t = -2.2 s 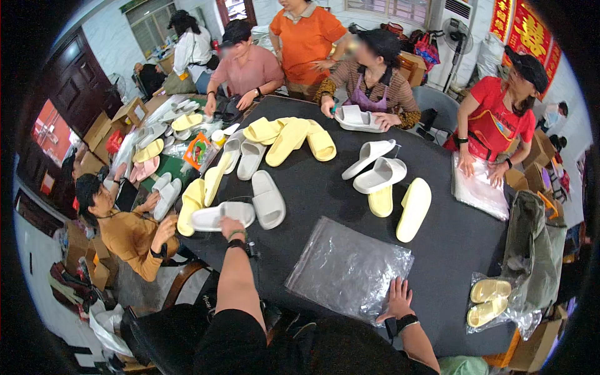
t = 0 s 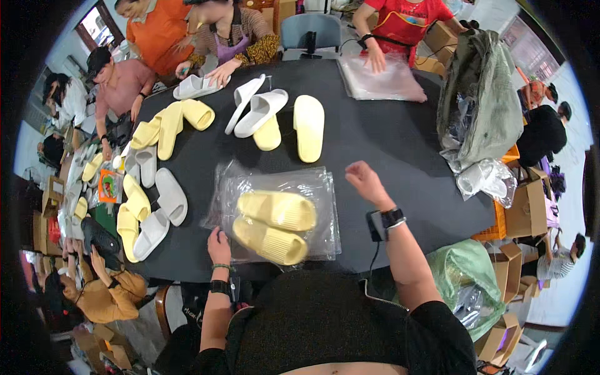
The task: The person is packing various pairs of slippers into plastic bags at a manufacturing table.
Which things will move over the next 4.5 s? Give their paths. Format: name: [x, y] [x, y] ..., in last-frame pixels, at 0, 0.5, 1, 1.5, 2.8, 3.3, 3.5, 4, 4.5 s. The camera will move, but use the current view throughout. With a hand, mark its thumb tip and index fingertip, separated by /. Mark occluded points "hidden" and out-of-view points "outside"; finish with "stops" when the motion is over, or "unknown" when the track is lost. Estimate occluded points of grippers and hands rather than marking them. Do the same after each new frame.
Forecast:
pair of yellow slippers: [274, 226] [245, 238] [259, 223] [284, 215] [291, 224] [291, 221] [292, 220] [287, 223] [284, 222]
clear plastic bag: [262, 216] [241, 231] [252, 218] [275, 216] [277, 215] [275, 211] stops
left hand: [224, 232]/[217, 227] [198, 224]/[184, 221] [205, 230]/[203, 234] [235, 223]/[233, 223] [241, 185]/[245, 191] [248, 226]/[252, 210] [268, 237]/[283, 212] [282, 226]/[281, 219] [287, 228]/[281, 214]
right hand: [348, 175]/[351, 170] [290, 216]/[292, 221] [301, 197]/[301, 200] [320, 196]/[327, 185] [328, 233]/[318, 185] stops

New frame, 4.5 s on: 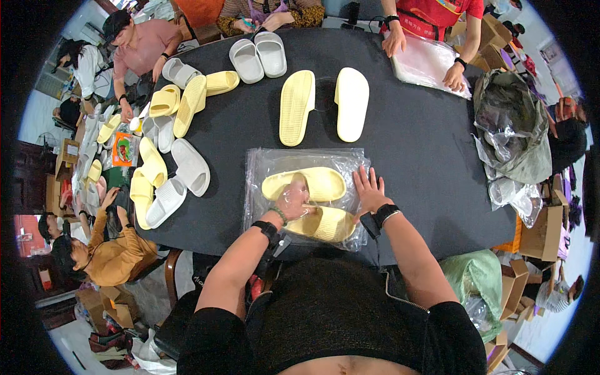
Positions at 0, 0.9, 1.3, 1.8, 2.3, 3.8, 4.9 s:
pair of yellow slippers: [311, 203] [205, 197] [268, 190] [305, 195] [245, 187] [159, 172] hidden
left hand: [314, 210]/[309, 194] [207, 198]/[199, 218] [274, 188]/[258, 202] [310, 197]/[295, 198] [245, 185]/[237, 196] unknown
right hand: [358, 225]/[357, 172] [364, 225]/[358, 172] [351, 234]/[352, 181] [350, 243]/[352, 192] [347, 244]/[347, 192] [352, 235]/[360, 199] [360, 221]/[371, 197]

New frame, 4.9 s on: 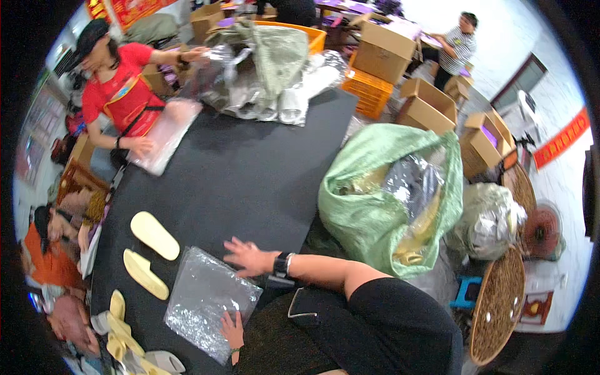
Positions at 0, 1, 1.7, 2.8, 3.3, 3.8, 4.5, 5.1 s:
bagged black slippers: [412, 183] [418, 189] [422, 184] [239, 170] [239, 170] [239, 170] hidden hidden
bagged yellow slippers: hidden hidden hidden [378, 180] [391, 129] [225, 221] stops
left hand: [236, 320]/[236, 310] [237, 305]/[239, 295] [243, 308]/[237, 296] [233, 308]/[221, 300] [237, 320]/[235, 310] [231, 310]/[235, 301] [243, 310]/[238, 296] [241, 314]/[233, 302]
right hand: [240, 278]/[226, 259] [412, 212]/[428, 240] [429, 208]/[423, 205] [386, 185]/[411, 188] [396, 143]/[395, 135] [295, 179]/[296, 170] [309, 270]/[310, 240] [345, 230]/[343, 237]

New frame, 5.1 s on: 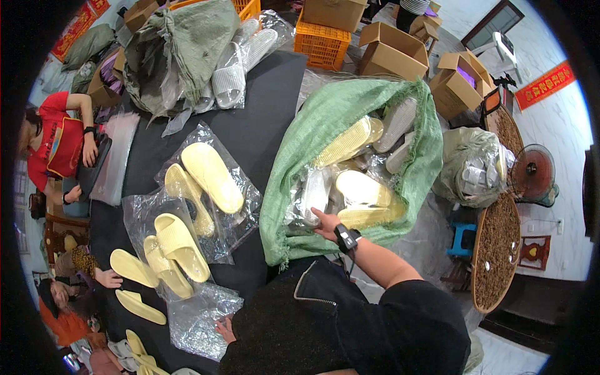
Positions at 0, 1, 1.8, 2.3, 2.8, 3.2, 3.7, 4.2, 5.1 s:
bagged white slippers: [309, 195] [216, 155] [242, 228] stops
pair of yellow slippers: [347, 142] [347, 142] [349, 144] [368, 135] [397, 135] [253, 103] [183, 200] stops
clear plastic bag: [347, 142] [347, 142] [349, 144] [368, 135] [397, 140] [253, 110] [181, 202] stops
bundle of bagged yellow slippers: hidden hidden hidden hidden [433, 133] [345, 53] [234, 145] [222, 145] [222, 145]
bundle of bagged yellow and white slippers: [367, 199] [367, 199] [367, 199] [367, 199] [367, 199] [367, 199] [367, 199] [367, 199] [345, 214]
left hand: [237, 314]/[225, 305] [236, 317]/[229, 310] [222, 314]/[212, 307] [228, 312]/[215, 303] [236, 312]/[229, 306] [232, 315]/[229, 309] [219, 307]/[214, 300] [224, 313]/[217, 305] [217, 314]/[214, 314]
right hand: [317, 209]/[317, 215] [233, 184]/[228, 172] [306, 174]/[318, 154] [349, 148]/[362, 152] [416, 155]/[439, 145] [314, 134]/[343, 91] [205, 185]/[205, 151] [366, 187]/[355, 165] [346, 201]/[352, 192]

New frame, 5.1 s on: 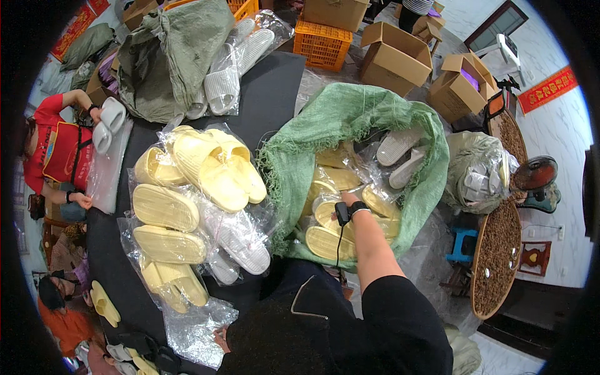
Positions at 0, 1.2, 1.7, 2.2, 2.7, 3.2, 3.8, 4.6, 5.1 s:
bagged yellow slippers: [174, 283] [174, 283] [174, 283] [174, 283] [174, 283] [174, 283] [174, 273] [165, 205] [159, 229]
pair of yellow slippers: [167, 225] [167, 225] [167, 225] [167, 225] [132, 218] [141, 328] [198, 331] [190, 332] [199, 313]
clear plastic bag: [166, 227] [166, 227] [166, 227] [166, 227] [133, 226] [154, 335] [207, 332] [190, 334] [200, 316]
bundle of bagged yellow and white slippers: [335, 225] [122, 109] [104, 221] stops
left hand: [212, 328]/[210, 327] [234, 330]/[229, 323] [232, 329]/[226, 324] [249, 337]/[230, 325] [252, 334]/[230, 324] outside/[182, 350] [221, 355]/[216, 350] [198, 372]/[190, 357] [203, 362]/[224, 364]
right hand: [336, 210]/[342, 199] [192, 161]/[182, 156] [201, 182]/[183, 165] [204, 271]/[161, 254] [140, 213]/[124, 201] [158, 332]/[160, 329] [195, 277]/[203, 260] [175, 194]/[171, 172] [198, 285]/[186, 275]

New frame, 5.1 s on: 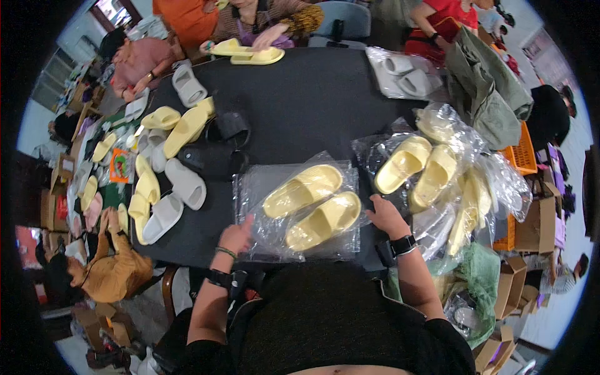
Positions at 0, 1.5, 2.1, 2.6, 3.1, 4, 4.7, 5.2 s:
pair of yellow slippers: [313, 205] [308, 214] [306, 211] [245, 213] [187, 203] [269, 211] [249, 182] [242, 115]
clear plastic bag: [307, 206] [296, 213] [293, 209] [299, 211] stops
left hand: [250, 216]/[248, 239] [247, 208]/[251, 204] [304, 215]/[314, 202] [233, 220]/[235, 214] [177, 219]/[175, 217] [265, 218]/[266, 218] [242, 186]/[241, 186] [264, 178]/[260, 158]
right hand: [368, 211]/[373, 197] [353, 240]/[350, 192] [348, 244]/[349, 192] [346, 242]/[348, 192] [339, 243]/[341, 195] [342, 252]/[339, 206] stops

